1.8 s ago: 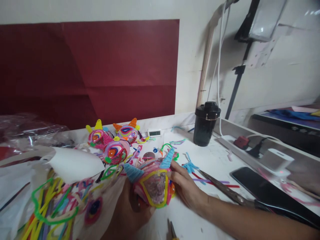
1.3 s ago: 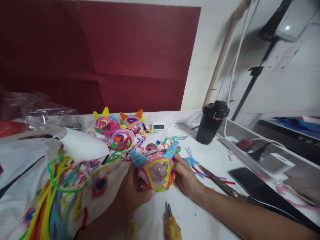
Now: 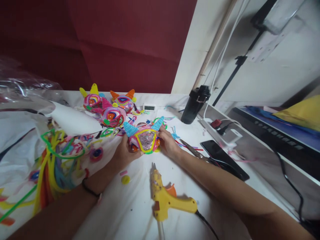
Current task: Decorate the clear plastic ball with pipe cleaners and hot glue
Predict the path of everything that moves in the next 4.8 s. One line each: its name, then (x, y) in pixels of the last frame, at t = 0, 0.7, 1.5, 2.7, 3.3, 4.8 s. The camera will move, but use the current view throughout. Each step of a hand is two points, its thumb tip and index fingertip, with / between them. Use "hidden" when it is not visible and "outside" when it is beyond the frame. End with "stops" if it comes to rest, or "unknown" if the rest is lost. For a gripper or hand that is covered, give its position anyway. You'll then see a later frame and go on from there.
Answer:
yellow hot glue gun: (166, 200) (166, 200) (166, 200) (166, 200) (163, 200) (166, 186)
left hand: (145, 152)/(137, 134) (145, 154)/(140, 130) (144, 151)/(138, 130) (144, 151)/(137, 129) (144, 148)/(137, 130) (142, 139)/(138, 122)
right hand: (155, 135)/(156, 132) (155, 135)/(156, 134) (155, 136)/(161, 138) (156, 135)/(156, 131) (179, 214)/(165, 195) (183, 197)/(170, 180)

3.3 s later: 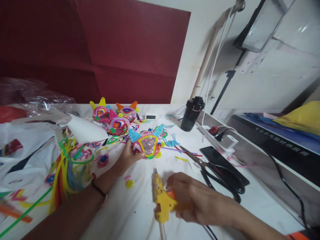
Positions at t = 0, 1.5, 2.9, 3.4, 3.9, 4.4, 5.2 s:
yellow hot glue gun: (164, 201) (167, 187) (164, 185) (165, 186) (162, 196) stops
left hand: (146, 153)/(140, 137) (145, 145)/(141, 130) (145, 146)/(148, 134) (144, 145)/(149, 133) stops
right hand: (179, 215)/(166, 197) (183, 198)/(170, 181) (177, 195)/(168, 178) (178, 196)/(168, 180) (166, 170)/(160, 161) (153, 147)/(154, 146) (151, 148)/(150, 151)

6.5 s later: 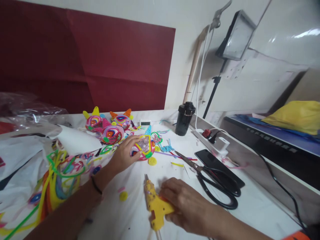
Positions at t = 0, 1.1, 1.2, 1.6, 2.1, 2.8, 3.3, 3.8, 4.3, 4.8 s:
yellow hot glue gun: (157, 206) (150, 179) (150, 178) (149, 175) (149, 174) (149, 175) (149, 176) (149, 177) (151, 178) (151, 181)
right hand: (168, 222)/(160, 204) (153, 189)/(153, 175) (153, 187)/(153, 174) (153, 184)/(152, 171) (154, 182)/(152, 170) (153, 183)/(153, 172) (154, 183)/(154, 173) (154, 184)/(154, 175) (155, 184)/(154, 179) (155, 188)/(154, 178)

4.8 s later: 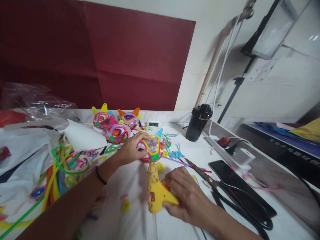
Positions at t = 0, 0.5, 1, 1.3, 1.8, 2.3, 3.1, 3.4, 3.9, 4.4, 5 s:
yellow hot glue gun: (158, 191) (159, 205) (162, 213) stops
right hand: (163, 202)/(162, 188) (164, 213)/(168, 205) (165, 166)/(163, 165) (157, 155)/(157, 156) (158, 155)/(157, 154) (157, 156)/(157, 154) (162, 152)/(162, 151) (162, 153)/(162, 152) (159, 152)/(161, 147) (159, 153)/(156, 141) (159, 154)/(156, 141)

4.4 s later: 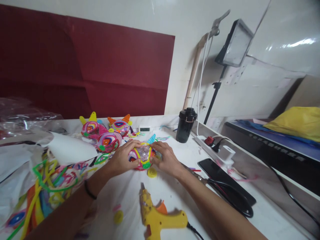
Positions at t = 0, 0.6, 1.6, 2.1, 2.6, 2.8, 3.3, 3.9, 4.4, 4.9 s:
left hand: (136, 159)/(142, 148) (137, 160)/(142, 149) (134, 159)/(142, 145) (134, 160)/(143, 148) (131, 158)/(143, 148) (131, 158)/(142, 151) (132, 157)/(142, 150) (130, 157)/(141, 152) stops
right hand: (151, 159)/(147, 147) (151, 160)/(148, 147) (151, 158)/(146, 152) (151, 158)/(147, 153) (150, 158)/(148, 155) (149, 158)/(148, 156) (149, 159)/(148, 155) (150, 158)/(147, 156) (149, 158)/(147, 156) (150, 158)/(146, 142)

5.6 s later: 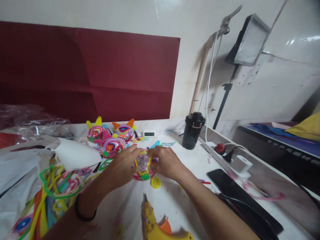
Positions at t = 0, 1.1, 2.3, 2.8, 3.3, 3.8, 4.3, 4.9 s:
left hand: (133, 164)/(144, 154) (133, 166)/(139, 157) (139, 166)/(150, 157) (140, 166)/(150, 158) (140, 165)/(149, 159) (139, 165)/(147, 156) (139, 164)/(144, 152) (129, 164)/(138, 154)
right hand: (152, 166)/(147, 154) (151, 165)/(148, 161) (151, 168)/(149, 148) (157, 161)/(150, 157) (158, 161)/(151, 161) (154, 162)/(149, 156) (154, 162)/(149, 152) (152, 163)/(148, 154)

